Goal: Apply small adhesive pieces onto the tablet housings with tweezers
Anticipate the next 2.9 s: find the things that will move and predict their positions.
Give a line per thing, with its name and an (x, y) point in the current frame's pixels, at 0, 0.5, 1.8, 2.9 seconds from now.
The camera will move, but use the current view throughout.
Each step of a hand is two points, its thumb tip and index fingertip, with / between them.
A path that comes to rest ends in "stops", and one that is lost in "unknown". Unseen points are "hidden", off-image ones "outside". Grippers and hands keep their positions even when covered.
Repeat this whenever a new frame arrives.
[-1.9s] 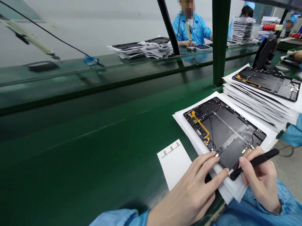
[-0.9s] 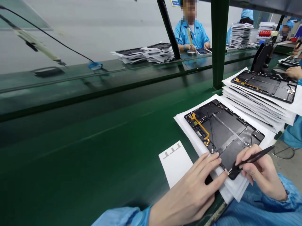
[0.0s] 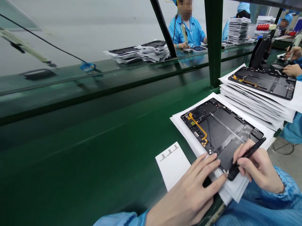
left hand: (206, 190)/(225, 178) (205, 188)/(223, 177) (209, 184)/(229, 176) (209, 184)/(229, 177)

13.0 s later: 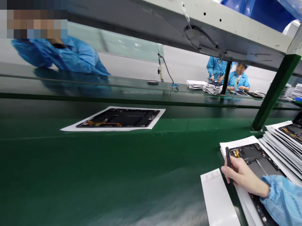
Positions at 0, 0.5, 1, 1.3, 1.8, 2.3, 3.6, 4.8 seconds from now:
white adhesive backing sheet: (218, 201) (218, 201) (218, 201) (224, 212) (223, 207) (221, 212) (220, 217) (218, 220)

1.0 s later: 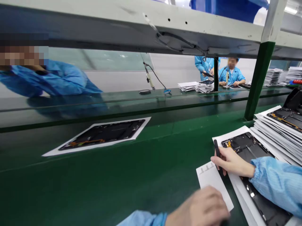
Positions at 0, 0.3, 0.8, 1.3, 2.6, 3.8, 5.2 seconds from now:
white adhesive backing sheet: (213, 183) (218, 196) (218, 193) (216, 197) (215, 201) (213, 204) (214, 189)
left hand: (226, 223)/(231, 216) (215, 190)/(219, 172) (214, 179)/(213, 161) (212, 181)/(218, 169) (212, 182)/(218, 176) (209, 182)/(218, 178) (205, 182)/(216, 178)

